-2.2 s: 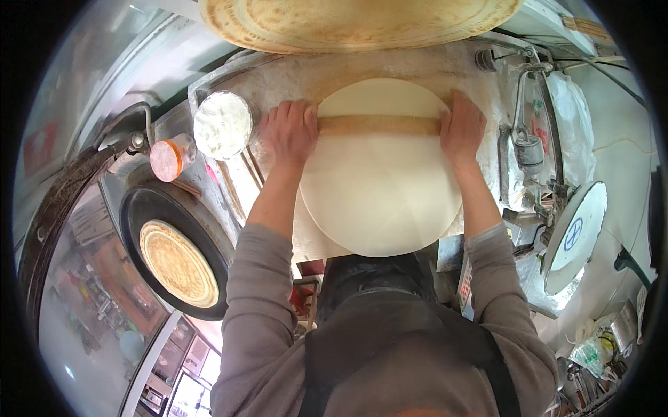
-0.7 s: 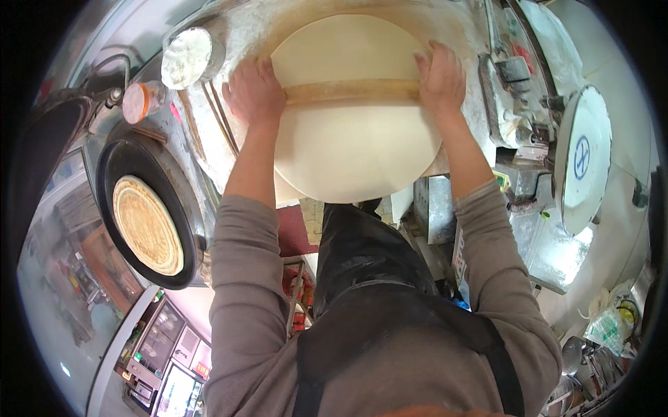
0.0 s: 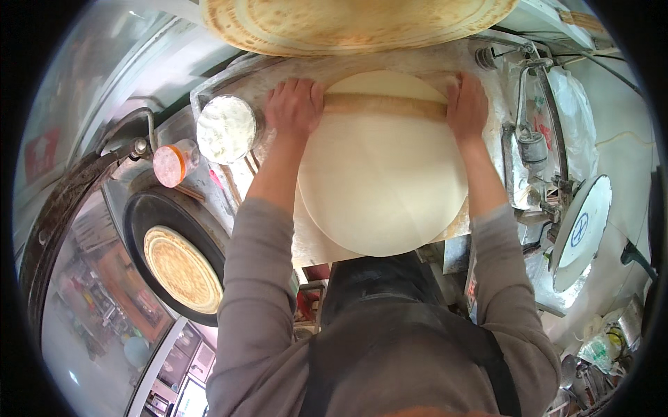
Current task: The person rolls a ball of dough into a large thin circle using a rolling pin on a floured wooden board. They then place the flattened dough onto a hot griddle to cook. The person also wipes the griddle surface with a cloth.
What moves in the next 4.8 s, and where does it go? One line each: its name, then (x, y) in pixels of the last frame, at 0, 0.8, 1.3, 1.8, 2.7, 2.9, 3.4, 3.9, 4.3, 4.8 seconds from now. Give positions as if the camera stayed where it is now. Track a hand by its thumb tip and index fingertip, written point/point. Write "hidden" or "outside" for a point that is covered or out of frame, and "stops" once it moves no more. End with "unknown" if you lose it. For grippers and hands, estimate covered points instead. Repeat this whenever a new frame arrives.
wooden rolling pin: (384, 104) (459, 167) (392, 187) (392, 172) (417, 93) (454, 152) (396, 192) (393, 176) (395, 87) (375, 186)
round sheet of raw dough: (383, 165) (389, 189) (389, 185) (390, 179) (387, 166) (389, 189) (391, 188) (390, 179) (390, 167) (390, 175)
left hand: (316, 90)/(307, 84) (322, 213)/(311, 200) (315, 165)/(298, 152) (337, 163)/(315, 138) (335, 204)/(322, 196) (325, 221)/(314, 206) (318, 170)/(300, 156) (344, 160)/(326, 132) (341, 67)/(331, 69) (333, 180)/(311, 158)
right hand: (448, 87)/(458, 71) (466, 219)/(466, 194) (444, 162)/(461, 144) (448, 166)/(459, 142) (459, 155)/(461, 138) (468, 206)/(470, 184) (448, 164)/(462, 147) (442, 170)/(451, 143) (461, 67)/(466, 60) (440, 187)/(447, 167)

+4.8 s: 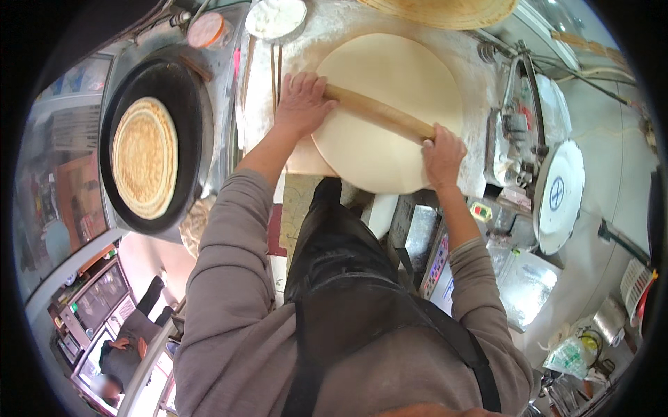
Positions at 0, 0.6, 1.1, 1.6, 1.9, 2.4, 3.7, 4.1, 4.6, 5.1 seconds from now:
wooden rolling pin: (374, 111) (463, 149) (482, 150) stops
round sheet of raw dough: (386, 115) (385, 116) (381, 113) (376, 114) (377, 105) (378, 109) (378, 104) (382, 102) (391, 110) (377, 107)
left hand: (334, 103)/(324, 77) (331, 130)/(300, 109) (343, 138)/(347, 137) (355, 163)/(360, 163) (337, 83)/(344, 92) (329, 177)/(346, 173) (280, 158)/(270, 145) (310, 50)/(315, 42) (461, 62)/(466, 79) (340, 109)/(322, 78)
right hand: (427, 144)/(437, 126) (451, 212)/(467, 203) (327, 48)/(326, 36) (323, 19)/(322, 17) (426, 96)/(427, 81) (365, 158)/(370, 120) (308, 147)/(308, 109) (443, 149)/(464, 133) (464, 133)/(467, 123) (436, 74)/(432, 59)

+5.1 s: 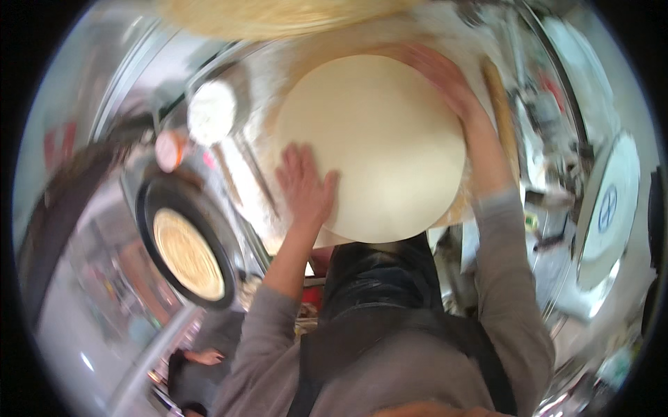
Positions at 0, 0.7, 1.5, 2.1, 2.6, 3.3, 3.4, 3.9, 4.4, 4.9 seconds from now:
round sheet of raw dough: (369, 148) (368, 152) (370, 148) (373, 147) (388, 144) (366, 154) (363, 154) (358, 150) (371, 145) (362, 152)
left hand: (334, 164)/(300, 139) (354, 204)/(322, 177) (336, 209)/(324, 201) (389, 220)/(389, 202) (406, 212)/(405, 196) (313, 209)/(312, 199) (314, 216)/(314, 203) (391, 221)/(395, 208) (401, 214)/(406, 200) (294, 140)/(303, 148)
right hand: (420, 76)/(410, 54) (447, 156)/(453, 122) (451, 137)/(448, 100) (428, 108)/(414, 78) (440, 213)/(462, 189) (461, 126)/(467, 111) (465, 118)/(471, 102) (403, 94)/(376, 70) (431, 207)/(447, 182) (430, 191)/(442, 181)

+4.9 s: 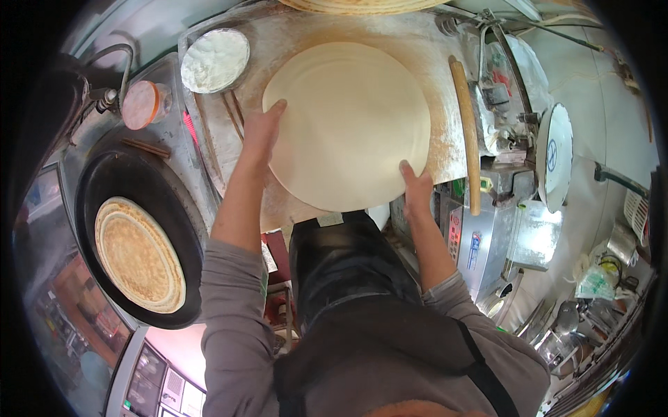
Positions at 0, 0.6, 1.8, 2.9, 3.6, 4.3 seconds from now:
left hand: (282, 109)/(284, 121) (344, 195)/(346, 185) (279, 113)/(278, 120) (374, 183)/(376, 173) (277, 98)/(278, 113) (355, 193)/(357, 182)
right hand: (406, 161)/(412, 153) (384, 85)/(371, 59) (406, 161)/(412, 150) (409, 133)/(414, 107) (401, 156)/(408, 147) (374, 70)/(352, 50)

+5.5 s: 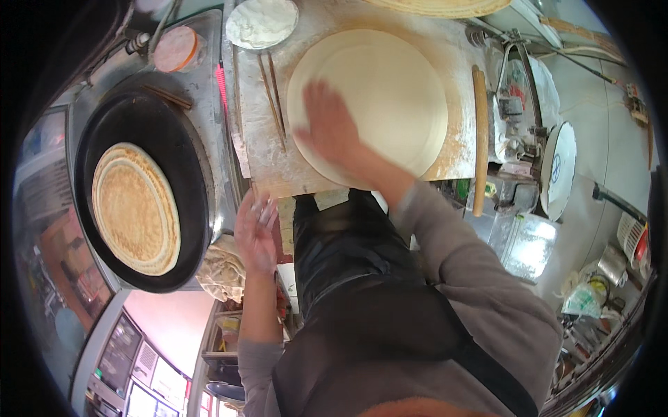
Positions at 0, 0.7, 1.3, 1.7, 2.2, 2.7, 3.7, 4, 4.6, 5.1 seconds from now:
round sheet of raw dough: (367, 107) (363, 127) (278, 231) stops
golden cooked flatbread: (136, 208) (136, 208) (149, 190) (159, 187) (140, 205) (188, 235) outside outside stops
crumpled beige cloth: (223, 269) (223, 269) (223, 269) (223, 269) (223, 269) (223, 269) (223, 269) (223, 269) (237, 308) (164, 152)
left hand: (246, 216)/(251, 195) (318, 305)/(320, 300) (299, 311)/(301, 307) (285, 310)/(286, 306) (202, 309)/(199, 297) (162, 277)/(168, 234) (237, 323)/(240, 304) (282, 323)/(283, 312) (290, 322)/(293, 317) (280, 317)/(280, 312)
right hand: (300, 130)/(309, 89) (330, 206)/(317, 173) (134, 138)/(139, 112) (143, 130)/(152, 108) (108, 167)/(112, 156) (260, 331)/(248, 336) unknown

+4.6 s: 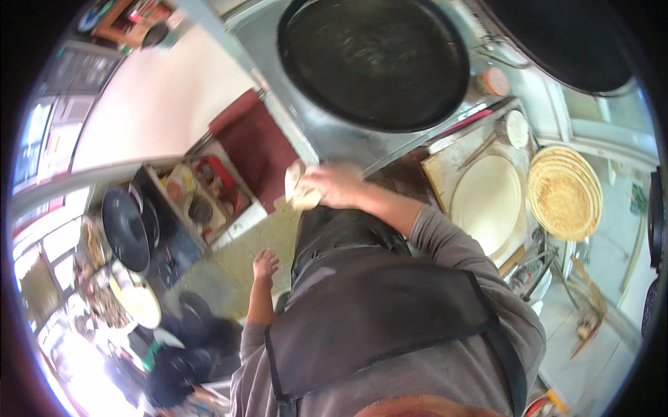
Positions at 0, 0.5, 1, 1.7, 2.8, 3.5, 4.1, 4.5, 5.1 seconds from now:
crumpled beige cloth: (305, 186) (426, 78) (397, 34) (348, 109) (384, 9) (412, 41) (435, 74) (452, 95) (367, 144)
left hand: (268, 250)/(268, 250) (260, 236)/(258, 234) (266, 255)/(269, 258) (279, 240)/(278, 237) (298, 261)/(301, 260) (287, 252)/(289, 251) (271, 244)/(275, 243) (276, 239)/(279, 239) (304, 237)/(306, 238)
right hand: (318, 197)/(305, 186) (413, 64)/(433, 54) (389, 32)/(390, 32) (338, 105)/(330, 100) (373, 9)/(373, 5) outside (413, 63)/(421, 64) (437, 89)/(446, 86) (374, 132)/(370, 125)

